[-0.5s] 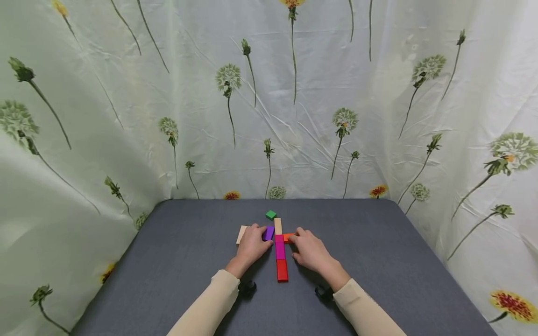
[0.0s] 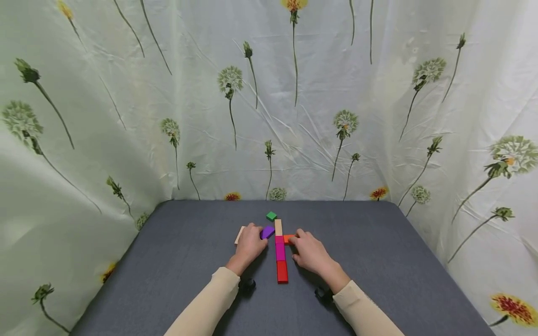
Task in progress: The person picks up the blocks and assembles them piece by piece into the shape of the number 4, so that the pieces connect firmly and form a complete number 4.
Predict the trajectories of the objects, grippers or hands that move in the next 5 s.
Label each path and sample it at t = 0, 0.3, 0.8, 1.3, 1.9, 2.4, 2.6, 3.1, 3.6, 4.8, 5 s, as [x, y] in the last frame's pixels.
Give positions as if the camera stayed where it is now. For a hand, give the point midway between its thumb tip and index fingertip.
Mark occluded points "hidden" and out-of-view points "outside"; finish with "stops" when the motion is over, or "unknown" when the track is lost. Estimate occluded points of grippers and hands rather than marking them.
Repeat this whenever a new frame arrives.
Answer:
left hand: [262, 237] [262, 237] [259, 235] [257, 238] [261, 243] [262, 244] [262, 244] [261, 244] [266, 242] [270, 217] [270, 218]

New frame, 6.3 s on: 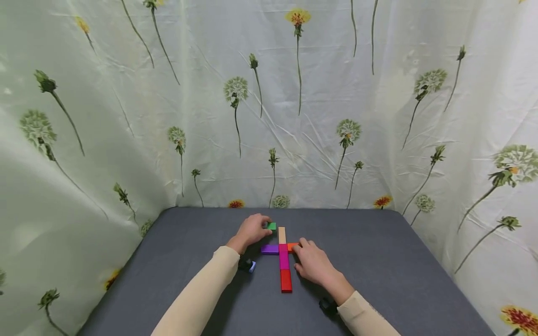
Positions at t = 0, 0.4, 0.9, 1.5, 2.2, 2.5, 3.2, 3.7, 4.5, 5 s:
green square block: [272, 226] [262, 230] [261, 245] [255, 246] stops
left hand: [270, 229] [261, 234] [258, 248] [254, 250] [260, 252] [261, 251] [254, 247] [244, 243] stops

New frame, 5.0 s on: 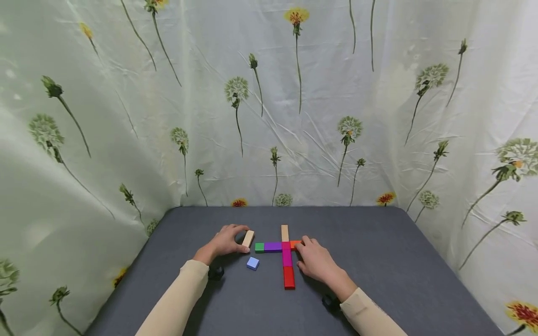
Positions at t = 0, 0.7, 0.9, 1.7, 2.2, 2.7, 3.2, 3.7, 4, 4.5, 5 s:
natural wood rectangular block: [248, 239] [248, 238] [248, 239] [258, 229] [258, 231] stops
left hand: [246, 241] [247, 240] [246, 239] [255, 229] [256, 229] [256, 231] [256, 234] [256, 236] stops

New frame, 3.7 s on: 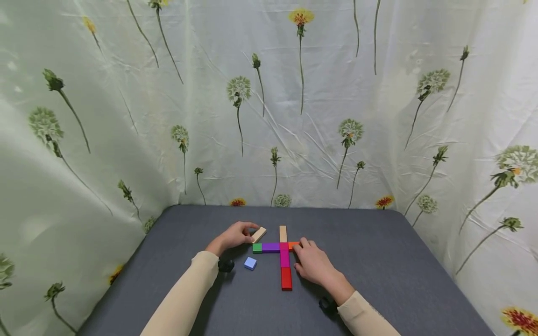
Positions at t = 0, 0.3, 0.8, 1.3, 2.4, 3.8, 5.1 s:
left hand: [254, 236] [254, 236] [253, 240] [251, 237] [251, 262] [250, 266] [250, 258]

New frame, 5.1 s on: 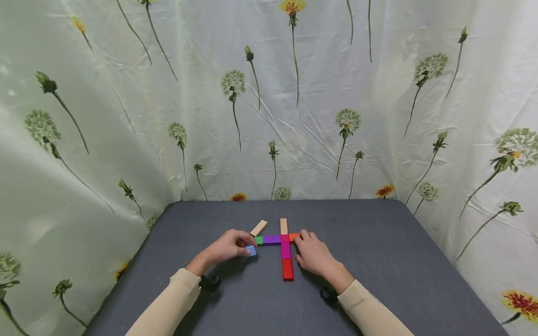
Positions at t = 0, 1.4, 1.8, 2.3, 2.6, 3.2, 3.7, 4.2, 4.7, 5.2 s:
light blue square block: [250, 250] [261, 218] [263, 216] [267, 216] stops
left hand: [251, 251] [259, 218] [260, 215] [264, 214] [265, 214] [265, 215] [265, 218] [265, 218] [262, 216] [254, 216]

